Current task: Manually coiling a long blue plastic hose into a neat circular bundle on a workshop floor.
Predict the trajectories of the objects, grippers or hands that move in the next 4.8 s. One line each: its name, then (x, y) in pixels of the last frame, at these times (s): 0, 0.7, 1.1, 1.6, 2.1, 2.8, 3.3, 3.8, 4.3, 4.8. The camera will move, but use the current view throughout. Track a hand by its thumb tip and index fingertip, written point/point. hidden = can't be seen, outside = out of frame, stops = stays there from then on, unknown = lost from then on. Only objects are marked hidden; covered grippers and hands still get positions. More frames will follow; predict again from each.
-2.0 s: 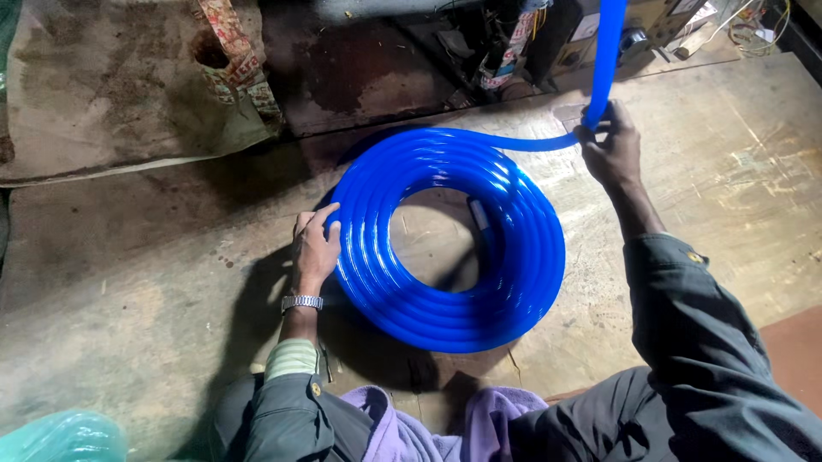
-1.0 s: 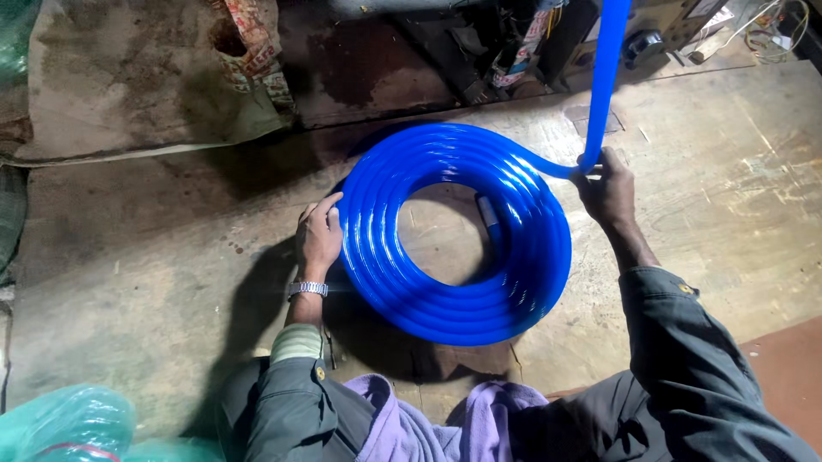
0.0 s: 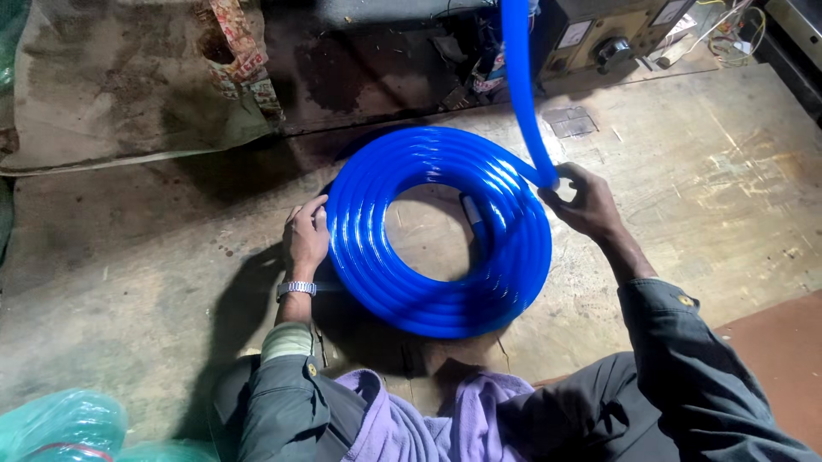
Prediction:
long blue plastic hose: (437, 172) (443, 173) (446, 173) (449, 174) (485, 178) stops
left hand: (319, 212)/(325, 195) (321, 210)/(321, 195) (354, 168)/(356, 157) (530, 32)/outside (529, 111)/(500, 76) (509, 177)/(486, 152) (496, 202)/(477, 177) (497, 211)/(480, 191) (465, 206)/(445, 197) (455, 221)/(438, 209)
right hand: (538, 192)/(543, 172) (558, 232)/(562, 211) (550, 251)/(556, 226) (543, 254)/(540, 231) (552, 244)/(541, 232) (539, 236)/(555, 232) (563, 235)/(571, 224) (562, 232)/(569, 222) (553, 230)/(566, 219) (565, 234)/(576, 221)

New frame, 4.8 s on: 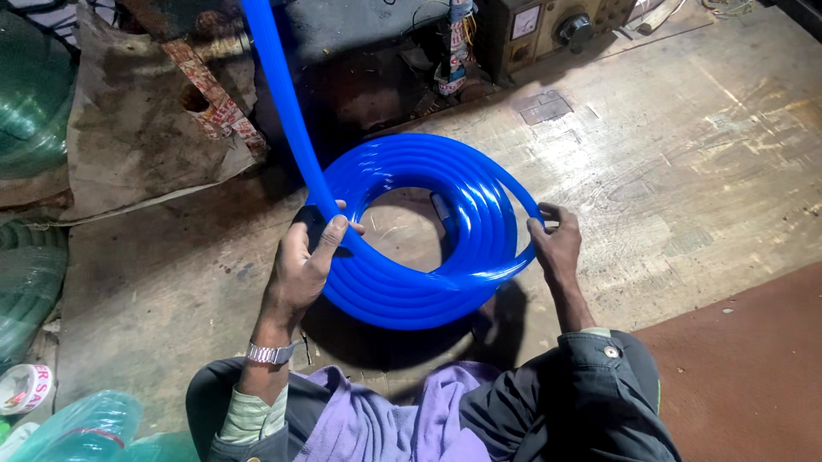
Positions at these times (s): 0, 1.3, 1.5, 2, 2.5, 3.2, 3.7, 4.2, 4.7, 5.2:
long blue plastic hose: (414, 175) (407, 179) (405, 178) (403, 179) (400, 180) (404, 180) (402, 180) (401, 181) (390, 182) (382, 183)
left hand: (346, 216)/(349, 208) (326, 253)/(332, 267) (328, 256)/(331, 273) (333, 268)/(327, 290) (325, 274)/(324, 288) (334, 281)/(323, 287) (332, 285)/(317, 286) (333, 287)/(312, 277) (297, 244)/(284, 233) (312, 209)/(303, 202)
right hand: (528, 219)/(540, 205) (503, 244)/(521, 222) (503, 244)/(521, 222) (501, 245)/(522, 220) (499, 246)/(520, 221) (504, 243)/(525, 221) (508, 235)/(530, 220) (512, 231)/(534, 220) (533, 223)/(542, 213) (406, 314)/(398, 305)

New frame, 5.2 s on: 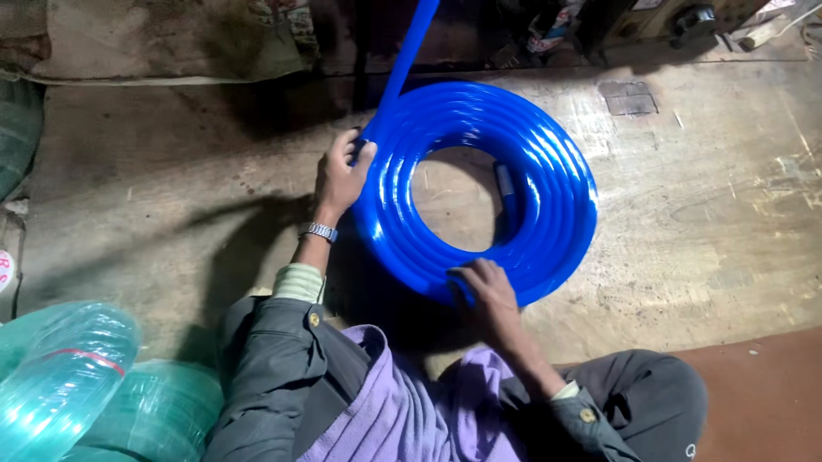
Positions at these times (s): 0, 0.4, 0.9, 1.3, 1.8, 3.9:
long blue plastic hose: (467, 135) (457, 133) stops
left hand: (375, 143)/(359, 131) (373, 145)/(361, 131) (364, 136)/(354, 121) (362, 145)/(352, 131) (363, 146)/(354, 133) (356, 146)/(364, 130)
right hand: (455, 285)/(451, 274) (407, 289)/(410, 264) (411, 295)/(407, 268) stops

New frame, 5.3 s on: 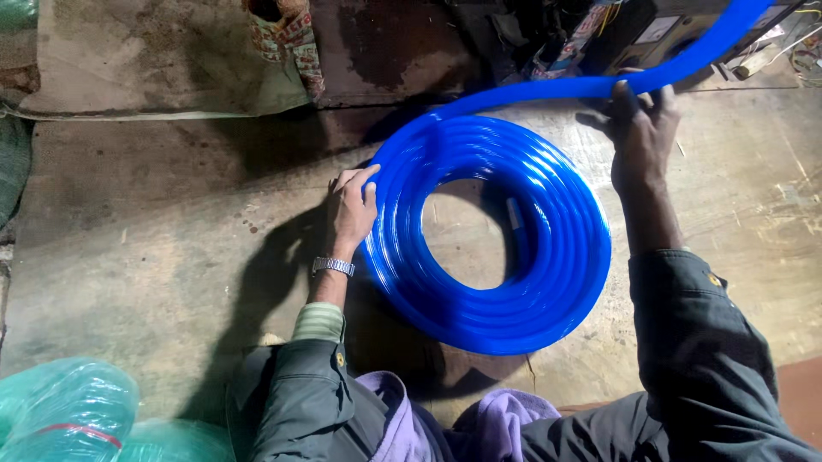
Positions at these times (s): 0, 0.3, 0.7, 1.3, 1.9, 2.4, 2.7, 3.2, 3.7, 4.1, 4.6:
left hand: (370, 184)/(378, 167) (370, 184)/(378, 166) (372, 186)/(380, 167) (372, 186)/(382, 165) (372, 185)/(382, 164) (372, 185)/(382, 165) (371, 184)/(381, 166) (372, 185)/(382, 164) (370, 185)/(382, 167) (358, 179)/(371, 161) (352, 181)/(361, 164)
right hand: (619, 80)/(621, 79) (609, 88)/(619, 86) (604, 96)/(611, 90) (575, 122)/(585, 110) (570, 137)/(581, 123) (596, 119)/(607, 113) (630, 114)/(644, 98) (631, 164)/(644, 149) (612, 187)/(629, 175) (607, 200)/(629, 191) (610, 225)/(624, 211)

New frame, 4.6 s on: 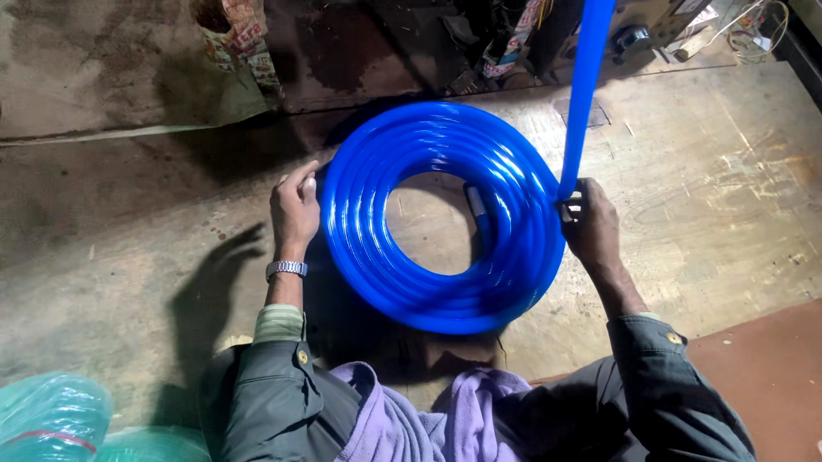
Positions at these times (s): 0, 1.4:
long blue plastic hose: (438, 160) (498, 169)
left hand: (311, 180)/(319, 164) (641, 36)/outside
right hand: (559, 202)/(569, 188) (547, 228)/(556, 207)

